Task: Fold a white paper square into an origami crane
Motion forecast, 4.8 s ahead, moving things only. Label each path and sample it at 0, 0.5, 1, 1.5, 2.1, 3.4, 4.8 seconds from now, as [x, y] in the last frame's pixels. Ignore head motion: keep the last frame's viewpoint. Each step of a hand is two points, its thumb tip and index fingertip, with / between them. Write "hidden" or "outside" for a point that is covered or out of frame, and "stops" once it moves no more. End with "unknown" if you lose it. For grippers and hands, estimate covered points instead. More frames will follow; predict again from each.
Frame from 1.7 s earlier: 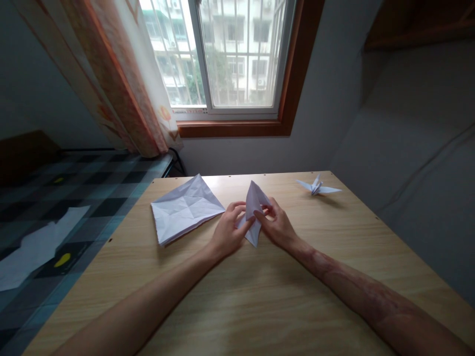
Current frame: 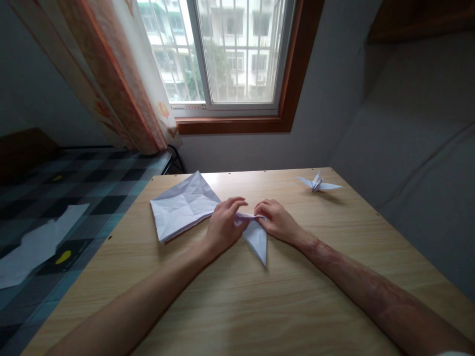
small folded white origami paper: [255, 233] [266, 236] [268, 236] [263, 233] [268, 233] [263, 229] [261, 225]
left hand: [245, 219]/[247, 207] [258, 242]/[258, 231] [256, 238]/[264, 236] [259, 239]/[264, 232] [259, 236]/[267, 230] [263, 254]/[265, 216] [257, 234]/[258, 213]
right hand: [259, 218]/[255, 218] [263, 216]/[258, 216] [258, 214]/[253, 209] [270, 233]/[259, 214] [284, 298]/[266, 254] [267, 226]/[260, 207] [280, 283]/[262, 245]

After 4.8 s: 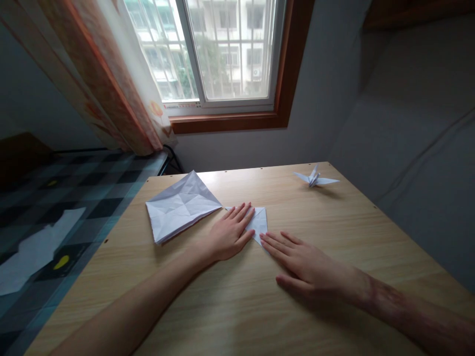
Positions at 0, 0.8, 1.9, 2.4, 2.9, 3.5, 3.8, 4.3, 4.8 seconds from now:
small folded white origami paper: [258, 222] [259, 228] [252, 214] [252, 212] [252, 207] [250, 208] [251, 204] [249, 210] [249, 211]
left hand: [254, 231]/[256, 210] [256, 239]/[259, 216] [247, 221]/[245, 219] [241, 220]/[244, 220] [242, 206]/[242, 209] [238, 202]/[240, 200] [234, 200]/[243, 200] [254, 211]/[245, 195] [246, 199]/[246, 207]
right hand: [278, 280]/[259, 243] [265, 222]/[254, 206] [263, 228]/[256, 208] [264, 223]/[256, 208] [254, 206]/[258, 199] [265, 203]/[254, 199] [269, 201]/[257, 199] [255, 210]/[259, 205] [255, 208]/[256, 210]

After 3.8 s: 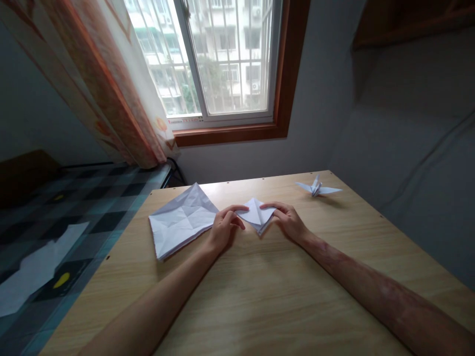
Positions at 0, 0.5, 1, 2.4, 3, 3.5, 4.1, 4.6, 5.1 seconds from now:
small folded white origami paper: [255, 216] [253, 222] [253, 223] [255, 217] [262, 229] [257, 224] stops
left hand: [238, 212]/[247, 211] [258, 223]/[248, 206] [250, 210]/[249, 218] [249, 212]/[244, 217] [259, 232]/[258, 230] [260, 231]/[257, 227] [257, 227]/[254, 222] [256, 227]/[259, 219] [248, 220]/[254, 216]
right hand: [273, 212]/[261, 210] [260, 221]/[263, 216] [259, 219]/[260, 221] [261, 217]/[265, 203] [264, 218]/[265, 204] [264, 218]/[271, 218] [265, 217]/[267, 211] [265, 221]/[260, 210] [263, 227]/[248, 217]

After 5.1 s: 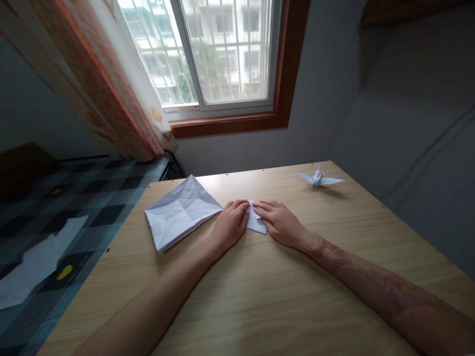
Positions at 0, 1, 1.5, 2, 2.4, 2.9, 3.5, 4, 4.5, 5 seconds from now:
left hand: [247, 212]/[254, 208] [247, 213]/[250, 203] [251, 219]/[259, 216] [251, 216]/[259, 208] [252, 215]/[257, 205] [252, 216]/[246, 201] [252, 217]/[252, 213] [251, 217]/[258, 208] [253, 220]/[261, 210] [253, 223]/[262, 222]
right hand: [263, 218]/[247, 209] [270, 245]/[257, 216] [275, 250]/[261, 221] [273, 258]/[259, 226] [272, 231]/[263, 229] [265, 218]/[262, 221] [266, 219]/[262, 221] [265, 215]/[257, 212] [266, 216]/[257, 211] [266, 213]/[255, 201]

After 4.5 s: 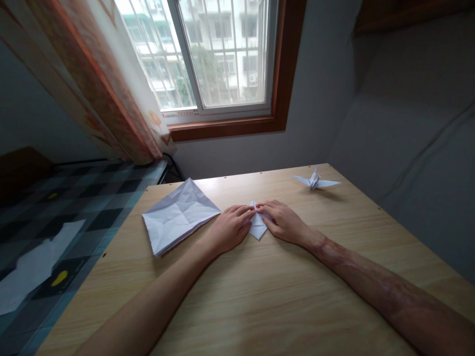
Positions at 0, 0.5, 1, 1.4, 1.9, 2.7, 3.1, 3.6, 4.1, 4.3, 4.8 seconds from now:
small folded white origami paper: [257, 222] [258, 224] [257, 220] [256, 219] [255, 219] [252, 215] [261, 215] [267, 226] [261, 224] [259, 224] [254, 225]
left hand: [251, 223]/[259, 213] [252, 226]/[260, 225] [248, 227]/[255, 227] [256, 233]/[252, 224] [250, 228]/[255, 225] [250, 222]/[252, 216] [261, 221]/[260, 221] [258, 229]/[265, 227] [259, 232]/[260, 216] [257, 229]/[258, 212] [249, 217]/[250, 206]
right hand: [264, 219]/[255, 213] [264, 216]/[253, 204] [265, 216]/[259, 206] [270, 219]/[263, 211] [265, 221]/[255, 211] [265, 212]/[264, 216] [267, 203]/[268, 206] [265, 213]/[266, 211] [265, 217]/[262, 205] [265, 218]/[260, 205] [262, 224]/[246, 218]

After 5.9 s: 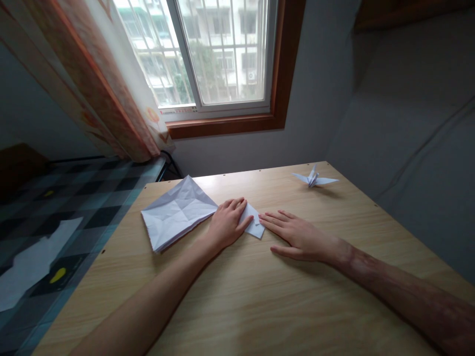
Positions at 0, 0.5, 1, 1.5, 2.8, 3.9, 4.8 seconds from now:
small folded white origami paper: [252, 222] [251, 221] [251, 217] [253, 217] [258, 219] [263, 224] [262, 220]
left hand: [251, 216]/[249, 201] [254, 223]/[250, 202] [254, 220]/[245, 200] [246, 214]/[245, 202] [253, 222]/[258, 205] [258, 230]/[261, 229] [262, 240]/[267, 229]
right hand: [272, 250]/[257, 222] [264, 228]/[250, 212] [261, 220]/[251, 207] [262, 220]/[252, 207] [263, 217]/[252, 202] [266, 214]/[251, 205] [268, 211]/[260, 204]

